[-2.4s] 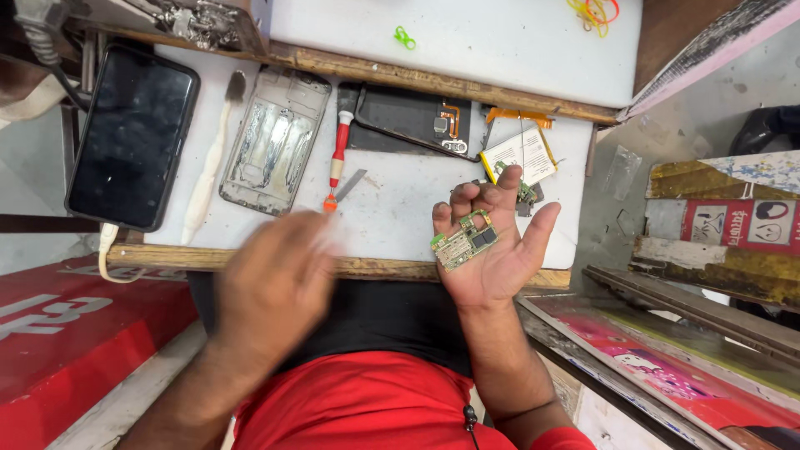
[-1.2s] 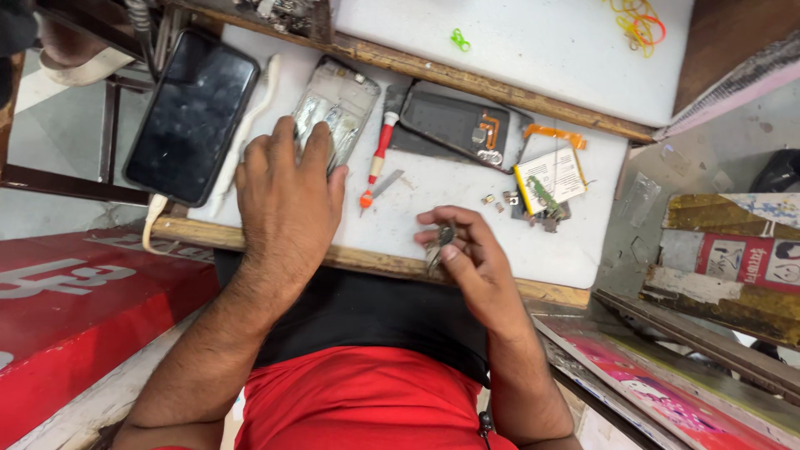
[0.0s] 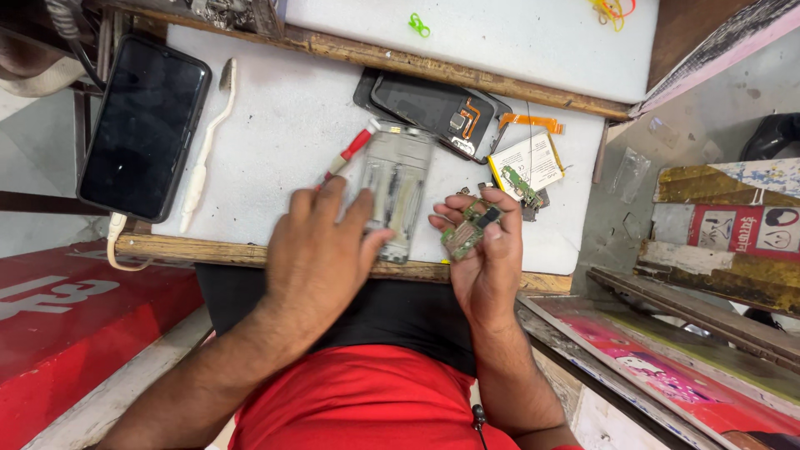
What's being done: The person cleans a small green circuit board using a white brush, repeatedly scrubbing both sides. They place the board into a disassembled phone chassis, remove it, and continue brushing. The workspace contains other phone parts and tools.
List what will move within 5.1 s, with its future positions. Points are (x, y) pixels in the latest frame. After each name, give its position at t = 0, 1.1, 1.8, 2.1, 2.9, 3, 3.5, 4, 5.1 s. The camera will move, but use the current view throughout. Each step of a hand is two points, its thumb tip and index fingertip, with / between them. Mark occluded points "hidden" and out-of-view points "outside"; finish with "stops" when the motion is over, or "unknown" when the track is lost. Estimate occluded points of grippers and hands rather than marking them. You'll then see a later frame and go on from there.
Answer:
large green motherboard: (470, 230) (447, 239) (410, 242) (409, 274) (420, 187) (420, 187) (421, 189) (417, 186) (420, 171)
grey phone chassis: (394, 191) (391, 223) (399, 222) (399, 222) (399, 222) (399, 222) (397, 224) (396, 223) (395, 191)
red and cream screwdriver: (351, 150) (256, 106) stops
left hand: (388, 243)/(361, 195) (379, 232)/(380, 192) (391, 258)/(390, 208) (382, 289)/(399, 235) (400, 204)/(410, 161) (400, 202)/(409, 161) (394, 205)/(402, 170) (387, 207)/(413, 178) (402, 221)/(416, 185)
right hand: (490, 229)/(485, 195) (430, 248)/(445, 216) (444, 246)/(459, 205) (444, 267)/(464, 224) (467, 449)/(444, 448) (465, 438)/(435, 441) outside/(443, 446) (429, 303)/(422, 289) (471, 240)/(468, 217)

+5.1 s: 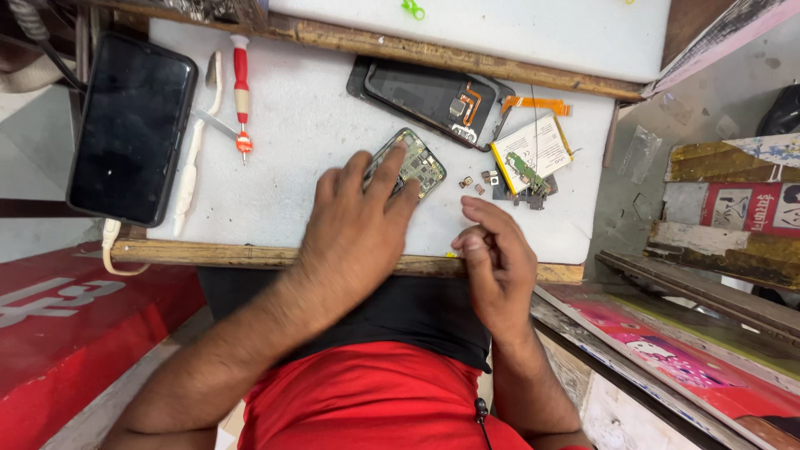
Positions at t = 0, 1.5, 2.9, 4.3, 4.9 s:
large green motherboard: (416, 162) (427, 178) stops
grey phone chassis: (390, 185) (376, 194) stops
small narrow green circuit board: (525, 172) hidden (450, 215) (492, 208) (476, 215)
white toothbrush: (196, 144) (196, 144) (203, 96) (467, 208) (450, 214)
left hand: (399, 216)/(412, 178) (497, 198)/(504, 190) (227, 129)/(201, 101) (414, 247)/(473, 219) (402, 261)/(455, 220)
right hand: (472, 234)/(468, 209) (414, 252)/(429, 233) (466, 202)/(447, 174) (551, 189)/(509, 182) (540, 182)/(503, 168)

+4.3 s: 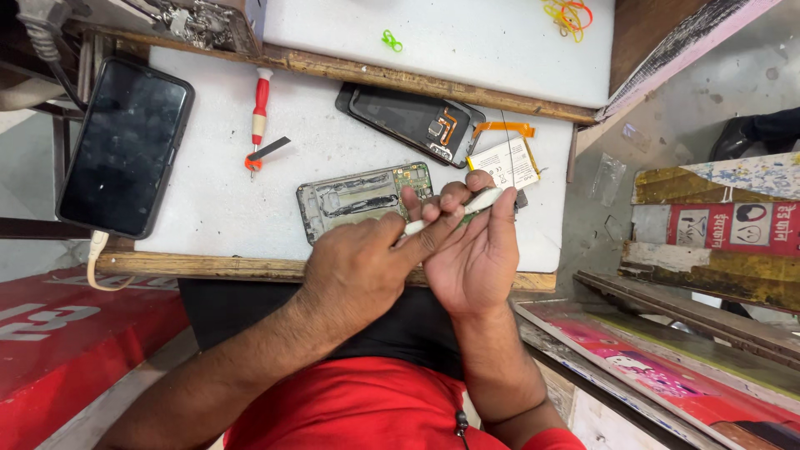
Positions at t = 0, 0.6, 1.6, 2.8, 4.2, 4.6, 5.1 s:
small narrow green circuit board: (470, 215) (457, 222) (487, 229) (484, 245) (474, 225) (490, 229) (424, 244)
white toothbrush: (448, 214) (433, 221) (426, 258) (430, 271) (431, 244) (398, 266) (195, 150)
left hand: (401, 249)/(453, 221) (390, 264)/(437, 223) (405, 282)/(451, 249) (399, 300)/(439, 259) (398, 281)/(447, 249) (365, 286)/(411, 251) (336, 244)/(331, 209)
right hand: (520, 194)/(483, 188) (511, 189)/(477, 177) (532, 190)/(501, 213) (546, 199)/(507, 223) (543, 187)/(510, 190) (579, 179)/(542, 203) (454, 205)/(457, 182)

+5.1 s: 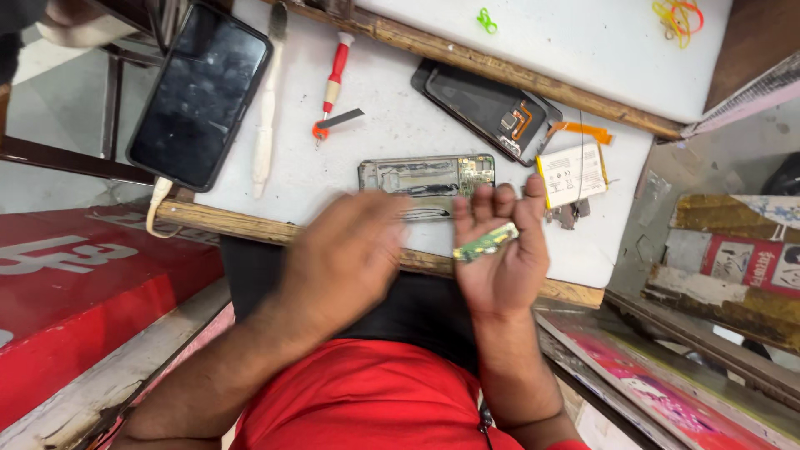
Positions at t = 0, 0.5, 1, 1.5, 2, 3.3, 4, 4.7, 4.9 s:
large green motherboard: (476, 175) (476, 175) (476, 175) (476, 175) (476, 175) (493, 222) (489, 206) (476, 215) (483, 205)
grey phone chassis: (426, 186) (426, 186) (426, 186) (426, 186) (426, 186) (441, 202) (436, 190) (438, 200) (434, 194)
small narrow green circuit board: (485, 243) (366, 196) (370, 183) (378, 177) (378, 163) (374, 194) (369, 185) (380, 181) (382, 180)
left hand: (405, 230)/(409, 194) (352, 206)/(357, 183) (371, 200)/(359, 151) (379, 187)/(368, 144) (389, 207)/(383, 134) (394, 238)/(395, 168) (393, 228)/(387, 161) (393, 233)/(399, 169) (373, 200)/(374, 164)
right hand: (525, 207)/(534, 184) (504, 211)/(501, 193) (473, 232)/(470, 214) (490, 237)/(489, 225) (486, 241)/(484, 228) (519, 220)/(514, 175) (521, 204)/(524, 180) (492, 231)/(495, 211) (460, 242)/(461, 220)

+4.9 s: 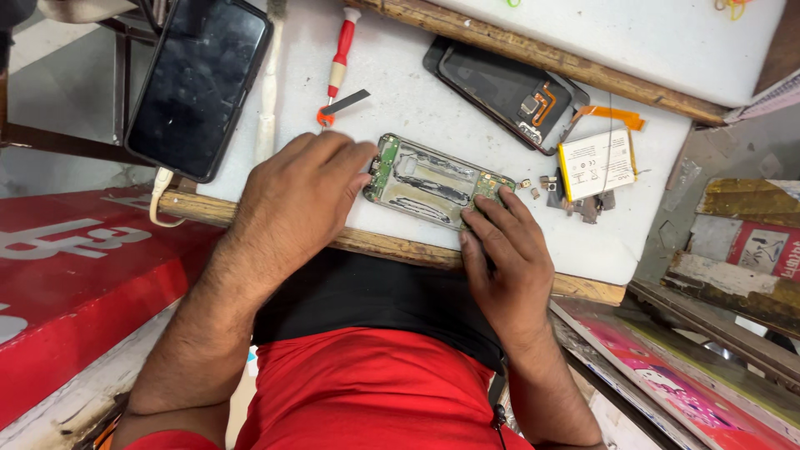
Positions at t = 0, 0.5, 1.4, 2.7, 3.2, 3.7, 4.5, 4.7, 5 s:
thin metal pry blade: (346, 101) (346, 101) (308, 94) hidden hidden hidden hidden hidden hidden
tiny square camera module: (525, 184) (525, 184) (525, 184) hidden (485, 161) hidden hidden hidden hidden
left hand: (374, 189)/(374, 151) (346, 143)/(335, 109) (333, 84)/(317, 74) (511, 203)/(519, 181) (480, 163)/(483, 153) (477, 194)/(497, 168) (488, 193)/(499, 173) (493, 187)/(503, 165) (503, 184)/(499, 165)
right hand: (466, 234)/(467, 210) (463, 238)/(462, 218) (482, 239)/(481, 227) (468, 250)/(484, 230) (467, 241)/(477, 213) stops

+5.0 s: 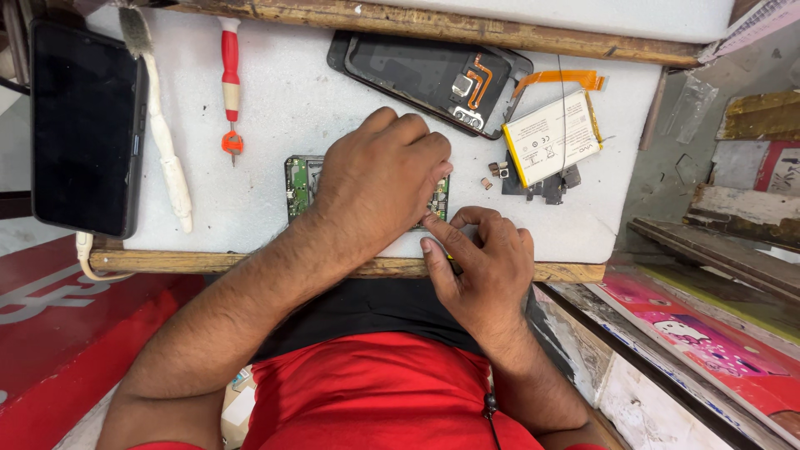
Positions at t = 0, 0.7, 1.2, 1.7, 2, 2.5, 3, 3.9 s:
tiny copper-coloured camera module: (486, 183) (486, 183) (486, 183) (486, 183) (486, 183) (441, 189) (393, 197) (420, 173)
left hand: (445, 177)/(437, 158) (440, 185)/(430, 162) (439, 187)/(438, 156) (437, 181)/(443, 152) (448, 184)/(446, 157) (462, 192)/(474, 176) (382, 207)/(387, 186) (420, 184)/(417, 166)
right hand: (425, 240)/(430, 216) (424, 240)/(427, 216) (426, 241)/(429, 218) (428, 239)/(431, 218) (431, 241)/(434, 222) (433, 241)/(437, 226) (461, 232)/(456, 217) (452, 233)/(446, 220)

